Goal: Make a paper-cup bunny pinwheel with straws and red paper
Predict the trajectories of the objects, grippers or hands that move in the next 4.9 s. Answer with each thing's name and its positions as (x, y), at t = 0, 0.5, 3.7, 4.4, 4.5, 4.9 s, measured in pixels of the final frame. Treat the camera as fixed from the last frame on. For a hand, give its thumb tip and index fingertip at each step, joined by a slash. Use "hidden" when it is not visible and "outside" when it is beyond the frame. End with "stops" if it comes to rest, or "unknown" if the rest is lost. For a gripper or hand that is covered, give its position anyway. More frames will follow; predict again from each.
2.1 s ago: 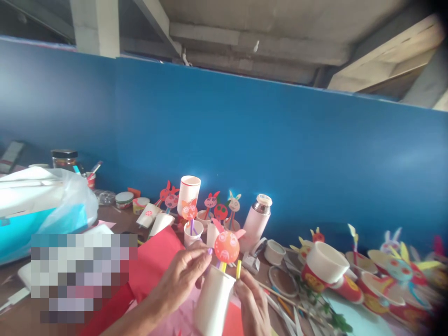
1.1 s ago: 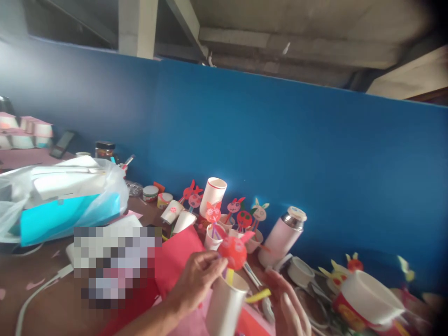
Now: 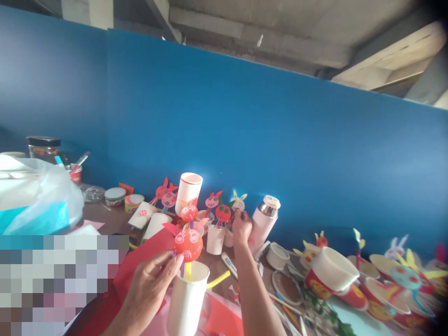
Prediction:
paper cup with red bunny face and yellow straw: (188, 285) (189, 286) (203, 321) (195, 332) (195, 334) outside
right hand: (238, 209)/(234, 213) (238, 210)/(234, 215) (226, 294)/(217, 291) (215, 283)/(209, 291) (215, 283)/(207, 287) (215, 283)/(210, 287)

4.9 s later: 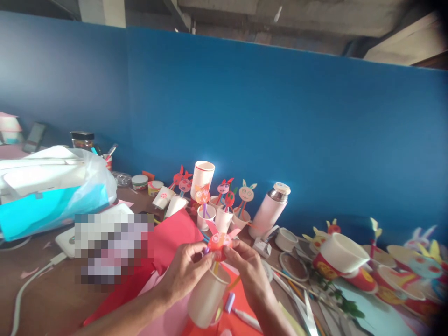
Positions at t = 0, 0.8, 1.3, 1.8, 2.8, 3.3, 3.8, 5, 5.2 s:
paper cup with red bunny face and yellow straw: (211, 284) (211, 275) (213, 277) (233, 257) (220, 236) (221, 237) (222, 238) (226, 240) (226, 243)
left hand: (217, 254)/(210, 267) (213, 248)/(203, 264) (216, 251)/(215, 264) (204, 232)/(208, 235) (202, 228)/(202, 238) stops
right hand: (227, 247)/(222, 251) (221, 250)/(219, 250) (222, 251)/(219, 250) (241, 238)/(239, 238) (225, 217)/(226, 214) (228, 220)/(228, 215) (234, 223)/(229, 217) (236, 222)/(234, 221) (235, 223)/(233, 222)

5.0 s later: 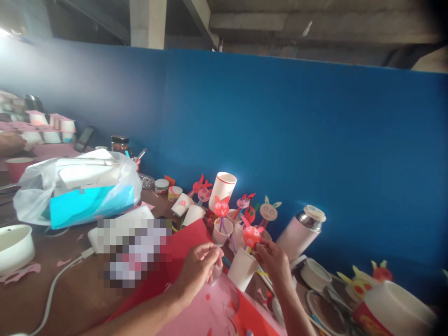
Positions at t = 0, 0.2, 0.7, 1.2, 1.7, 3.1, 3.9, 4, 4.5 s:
paper cup with red bunny face and yellow straw: (245, 261) (245, 267) (236, 261) stops
left hand: (220, 247)/(222, 258) (220, 248)/(221, 261) (220, 247)/(222, 259) (220, 249)/(222, 259) (221, 248)/(223, 259) (244, 318)/outside (243, 315)/(241, 333) (243, 316)/(239, 333) (241, 313)/(236, 319)
right hand: (258, 243)/(254, 240) (257, 245)/(253, 242) (249, 241)/(246, 240) (250, 241)/(248, 237) (254, 242)/(251, 240) outside (262, 330)/(256, 315) (263, 334)/(259, 312) (274, 326)/(273, 332)

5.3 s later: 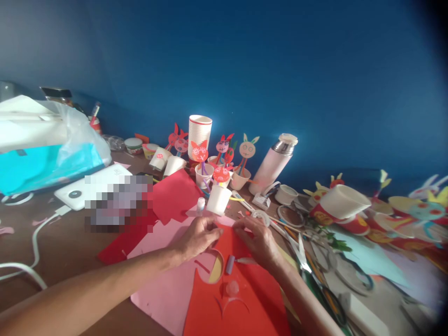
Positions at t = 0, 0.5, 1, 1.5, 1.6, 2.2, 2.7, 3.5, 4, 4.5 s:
purple marker cap: (230, 264) (230, 270) (242, 237) (239, 263) stops
left hand: (225, 231)/(222, 233) (225, 230)/(219, 235) (224, 229)/(215, 238) (223, 229)/(216, 236) (222, 232)/(220, 230) (219, 234)/(226, 226) (224, 233)/(226, 240) (227, 220)/(227, 231) stops
right hand: (240, 226)/(235, 228) (237, 266)/(229, 268) (246, 236)/(244, 237) (258, 219)/(253, 221) (253, 214)/(250, 216) (247, 212)/(248, 214) (249, 203)/(246, 207) (232, 224)/(225, 219) (239, 221)/(232, 218) (232, 218)/(229, 230)

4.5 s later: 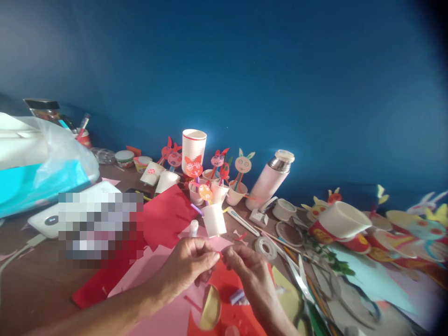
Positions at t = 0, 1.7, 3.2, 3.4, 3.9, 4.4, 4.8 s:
black-handled scissors: (306, 290) (306, 290) (306, 290) (306, 290) (310, 309) (315, 304) (224, 298)
small red paper scrap: (221, 253) (218, 252) (218, 259) (219, 258) (215, 261) (216, 264) (227, 277)
left hand: (220, 253)/(215, 268) (219, 252)/(213, 264) (220, 260)/(216, 264) (219, 258)/(214, 265) (216, 260)/(211, 266) (217, 263)/(212, 269) (225, 272)/(220, 274)
right hand: (228, 248)/(225, 261) (250, 241)/(250, 217) (260, 252)/(252, 239) (272, 266)/(260, 248) (304, 279)/(306, 285) (315, 292)/(320, 310) (230, 260)/(230, 259)

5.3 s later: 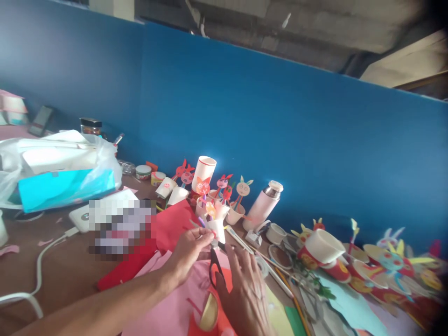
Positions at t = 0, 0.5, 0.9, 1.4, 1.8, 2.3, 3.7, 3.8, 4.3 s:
black-handled scissors: (217, 261) (233, 248) (222, 249) (219, 250) (217, 249) (219, 251) (235, 246) (233, 247) (224, 253)
left hand: (217, 232)/(216, 236) (218, 236)/(216, 242) (216, 235)/(215, 240) (217, 241)/(219, 245) (218, 241)/(220, 245) (218, 241)/(219, 244) stops
right hand: (218, 267)/(225, 243) (233, 269)/(225, 250) (223, 281)/(218, 256) (223, 284)/(216, 256) (222, 282)/(216, 255) (221, 282)/(216, 258) (243, 267)/(233, 247) (239, 271)/(228, 250) (230, 286)/(226, 259)

